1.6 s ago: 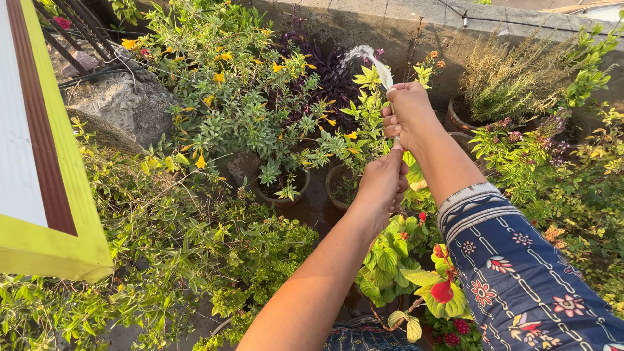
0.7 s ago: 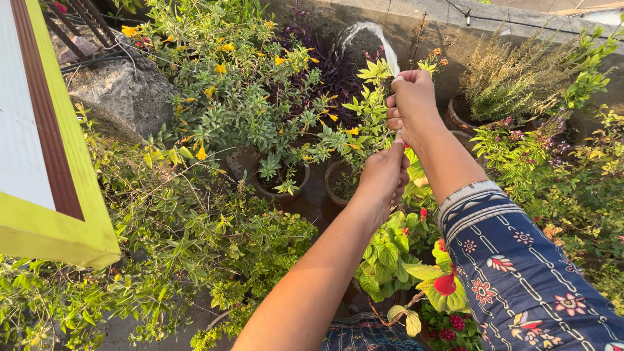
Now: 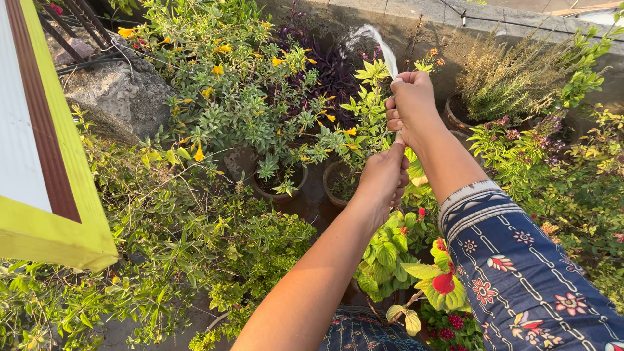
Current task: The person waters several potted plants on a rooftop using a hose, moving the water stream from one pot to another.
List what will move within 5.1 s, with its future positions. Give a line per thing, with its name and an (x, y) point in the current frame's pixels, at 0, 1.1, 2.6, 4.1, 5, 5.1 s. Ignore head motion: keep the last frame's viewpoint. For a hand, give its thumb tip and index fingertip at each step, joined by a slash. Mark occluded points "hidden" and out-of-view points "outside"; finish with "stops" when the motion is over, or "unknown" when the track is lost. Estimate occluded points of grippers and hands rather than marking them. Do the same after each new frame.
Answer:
beige garden hose: (399, 137) (400, 144) (391, 151) (395, 159) stops
left hand: (400, 141)/(404, 165) (401, 145)/(404, 170) (392, 151)/(396, 176) (395, 158)/(400, 184) stops
right hand: (393, 88)/(400, 79) (392, 95)/(398, 86) (387, 97)/(391, 92) (389, 110)/(394, 102) stops

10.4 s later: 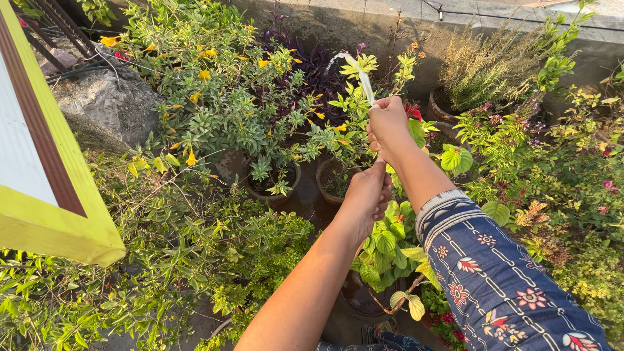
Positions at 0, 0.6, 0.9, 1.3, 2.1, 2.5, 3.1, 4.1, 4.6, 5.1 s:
beige garden hose: (379, 159) (379, 159) (380, 160) (381, 162) (373, 179) (367, 178) (366, 176) (375, 186) (369, 238) (362, 294)
left hand: (380, 157)/(386, 182) (380, 159)/(386, 183) (380, 161)/(387, 184) (382, 161)/(387, 186) (374, 180)/(379, 200) (368, 179)/(373, 199) (366, 175)/(371, 196) (373, 187)/(379, 208) (372, 243)/(379, 263) (368, 304)/(379, 328)
right hand: (373, 113)/(377, 106) (371, 115)/(375, 107) (372, 115)/(376, 108) (374, 118)/(377, 111) (363, 135)/(367, 131) (360, 134)/(363, 131) (360, 131)/(362, 129) (368, 137)/(371, 135) (340, 203)/(342, 205) (332, 242)/(334, 235)

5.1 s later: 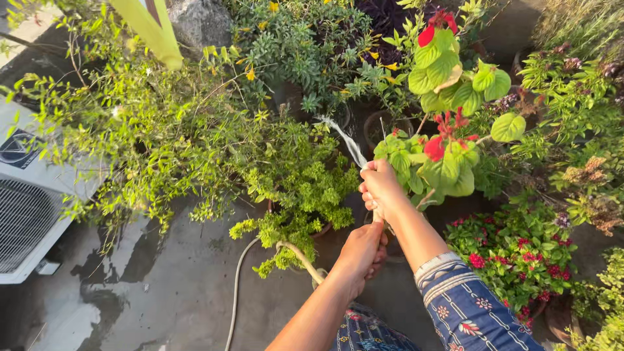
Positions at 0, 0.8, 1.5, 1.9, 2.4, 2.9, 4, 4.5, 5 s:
beige garden hose: (377, 218) (333, 285) (330, 270) (327, 265) (320, 252) (323, 253) (323, 269) (321, 268) (315, 269)
left hand: (378, 219)/(383, 242) outside (324, 268)/(336, 290) (324, 264)/(333, 289) (316, 243)/(312, 270) (321, 241)/(314, 270) (323, 261)/(317, 288) (320, 258)/(311, 288) (315, 259)/(306, 286)
right hand: (362, 174)/(366, 169) (355, 192)/(362, 188) (328, 220)/(334, 215) (325, 218)/(331, 215) (342, 213)/(350, 212) (345, 212)/(354, 211) (344, 225)/(350, 225) (345, 225)/(353, 225) (335, 227)/(343, 224)

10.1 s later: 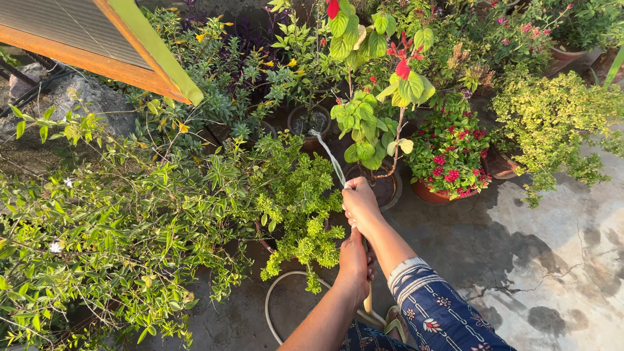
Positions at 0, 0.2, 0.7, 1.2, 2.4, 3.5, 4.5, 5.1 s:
beige garden hose: (357, 229) (360, 229) (364, 229) (370, 228) (379, 225) (379, 226) (365, 229) (354, 238)
left hand: (353, 225)/(365, 246) (357, 223)/(368, 246) (361, 225)/(373, 245) (367, 224)/(382, 243) (376, 221)/(394, 240) (377, 222)/(393, 241) (361, 223)/(374, 244) (349, 234)/(358, 256)
right hand: (345, 192)/(347, 188) (350, 191)/(351, 186) (350, 190)/(353, 187) (352, 192)/(353, 188) (360, 189)/(361, 186) (361, 191)/(362, 186) (352, 189)/(353, 185) (345, 197)/(346, 192)

